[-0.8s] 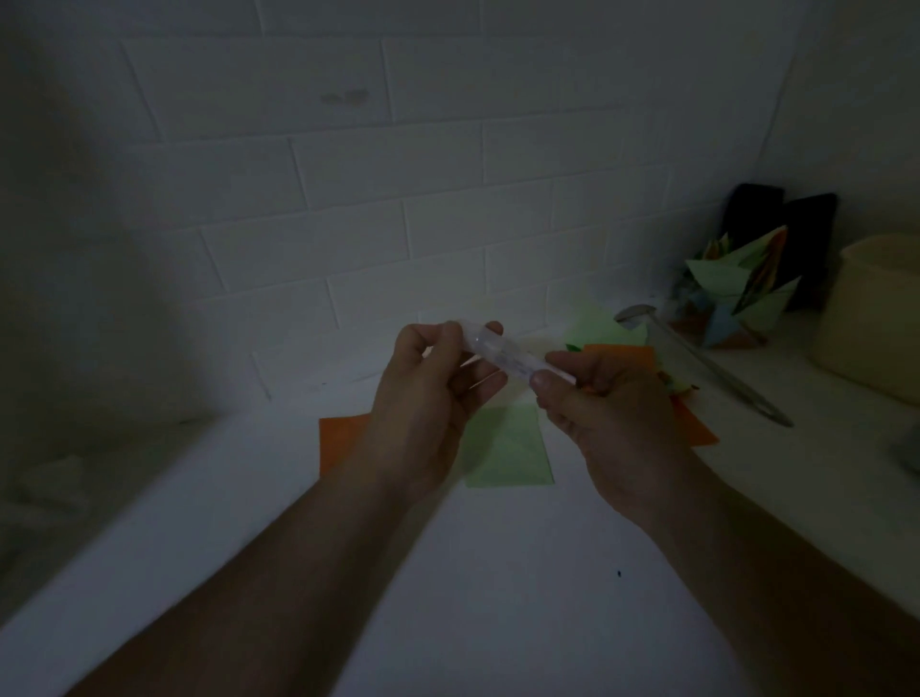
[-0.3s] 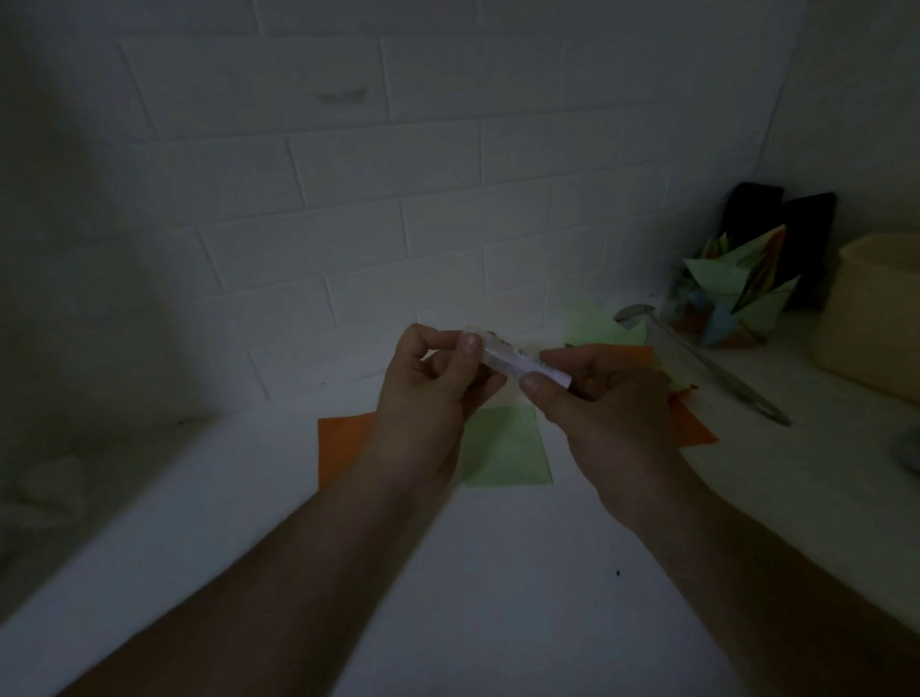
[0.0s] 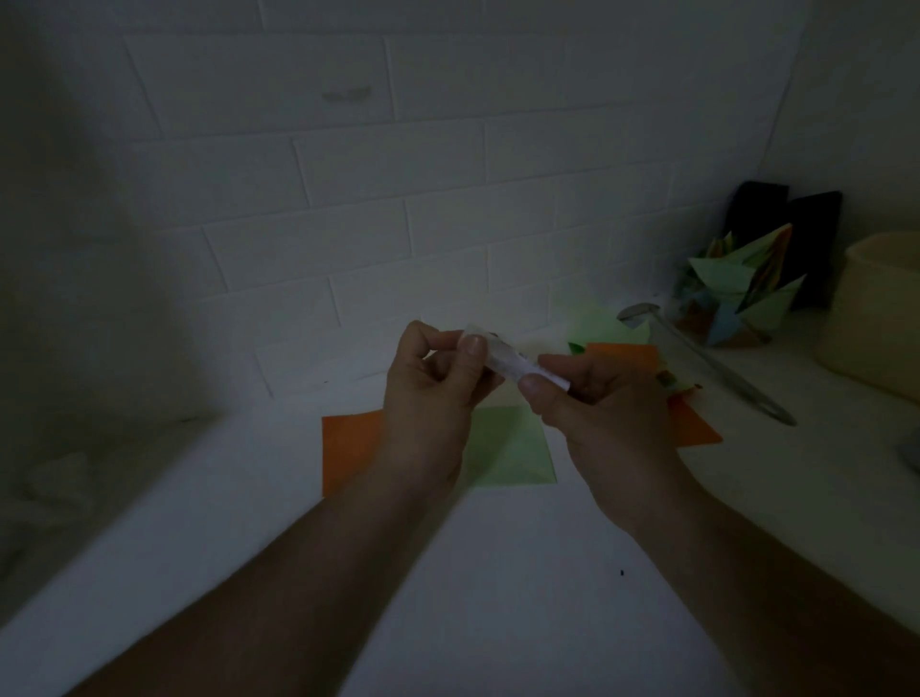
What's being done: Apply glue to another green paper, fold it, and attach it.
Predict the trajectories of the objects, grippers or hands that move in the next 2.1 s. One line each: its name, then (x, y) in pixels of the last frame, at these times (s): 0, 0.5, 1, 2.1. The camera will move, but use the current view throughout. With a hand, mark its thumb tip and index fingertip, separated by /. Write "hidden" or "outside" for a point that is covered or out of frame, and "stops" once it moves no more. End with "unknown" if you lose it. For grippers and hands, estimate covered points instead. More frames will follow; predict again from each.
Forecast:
left hand: (474, 341)/(468, 353) (481, 342)/(475, 345) (512, 366)/(505, 318) (493, 455)/(491, 432)
right hand: (525, 378)/(535, 359) (525, 379)/(534, 367) (520, 393)/(515, 381) (513, 382)/(540, 355)

